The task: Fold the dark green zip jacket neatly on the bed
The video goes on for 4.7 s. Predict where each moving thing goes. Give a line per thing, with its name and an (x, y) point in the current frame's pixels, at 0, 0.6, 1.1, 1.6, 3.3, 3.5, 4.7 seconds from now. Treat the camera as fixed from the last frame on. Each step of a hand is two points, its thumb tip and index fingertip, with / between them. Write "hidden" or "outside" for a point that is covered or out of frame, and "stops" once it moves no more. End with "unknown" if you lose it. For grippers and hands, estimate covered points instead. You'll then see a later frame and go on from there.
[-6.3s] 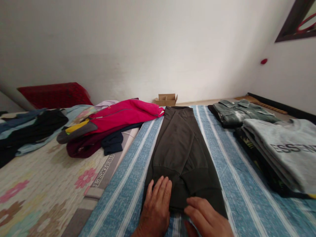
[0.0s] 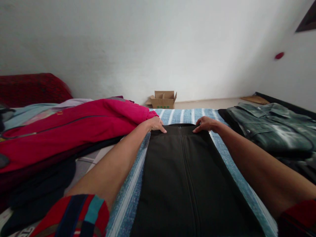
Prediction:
dark green zip jacket: (188, 179) (188, 178) (187, 179) (190, 175) (215, 215) (214, 236) (209, 236)
left hand: (165, 133)/(163, 130) (161, 131)/(160, 129) (161, 129)/(161, 129) (163, 126)/(164, 123) unknown
right hand: (195, 132)/(196, 128) (201, 133)/(200, 128) (205, 129)/(200, 125) (206, 122)/(204, 115) outside outside outside

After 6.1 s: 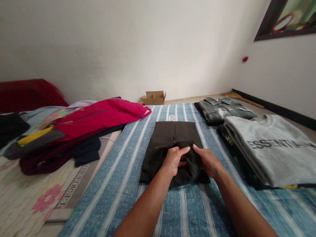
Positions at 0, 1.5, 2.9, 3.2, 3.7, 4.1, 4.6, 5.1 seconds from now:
left hand: (190, 148)/(188, 150) (185, 143)/(186, 149) (186, 184)/(184, 167) (182, 175)/(181, 171) (179, 168)/(179, 170) (178, 167)/(178, 168) (178, 170)/(179, 166) (178, 173)/(180, 174)
right hand: (192, 146)/(189, 155) (193, 154)/(193, 150) (192, 149)/(189, 152) (193, 147)/(190, 149) (190, 154)/(187, 148) (192, 167)/(190, 166) (193, 162)/(193, 165) (185, 169)/(185, 172)

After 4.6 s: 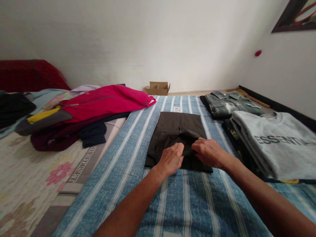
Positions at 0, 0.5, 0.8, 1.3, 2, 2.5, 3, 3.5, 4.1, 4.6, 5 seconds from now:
left hand: (181, 157)/(183, 154) (181, 160)/(183, 161) (181, 160)/(179, 159) (163, 150)/(159, 154) (157, 147)/(153, 148) (154, 140)/(155, 140) (154, 139)/(157, 139) (156, 141)/(157, 140) (158, 136)/(158, 138) stops
right hand: (197, 151)/(196, 154) (188, 157)/(188, 160) (189, 157)/(188, 161) (192, 159)/(190, 161) (194, 158)/(193, 157) (191, 159)/(186, 155) (181, 152)/(184, 155) (172, 155)/(180, 155) (175, 157)/(175, 159) (175, 158)/(171, 154) (175, 158)/(169, 152)

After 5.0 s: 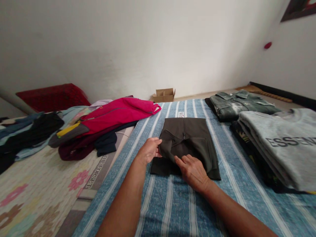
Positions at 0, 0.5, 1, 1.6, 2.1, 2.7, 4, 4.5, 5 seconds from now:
dark green zip jacket: (185, 146) (186, 145) (186, 144) (187, 144) (185, 146) (185, 144) (188, 139) stops
left hand: (163, 141)/(162, 143) (160, 141)/(158, 136) (169, 149)/(166, 147) (163, 144)/(163, 146) (163, 147)/(165, 148) (166, 152)/(167, 153) (168, 149)/(167, 152) (167, 146)/(165, 149) (166, 145)/(165, 146)
right hand: (180, 164)/(174, 158) (179, 165)/(172, 158) (177, 165)/(172, 158) (176, 168)/(178, 166) (172, 134)/(173, 139) (178, 135)/(177, 136) (175, 146)/(175, 143) (167, 160)/(169, 153) (165, 160)/(169, 156)

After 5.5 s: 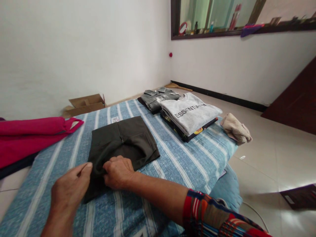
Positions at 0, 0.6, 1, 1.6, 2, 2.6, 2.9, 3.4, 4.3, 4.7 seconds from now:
dark green zip jacket: (121, 149) (123, 150) (125, 152) (126, 151) (126, 152) (122, 153) stops
right hand: (103, 177)/(105, 173) (103, 182)/(106, 176) (95, 184)/(104, 186) (99, 186)/(102, 184) (98, 190)/(101, 187) (137, 179)/(135, 173) (137, 174)/(138, 172) (139, 165)/(142, 169) (133, 170)/(134, 175) (133, 169)/(134, 175)

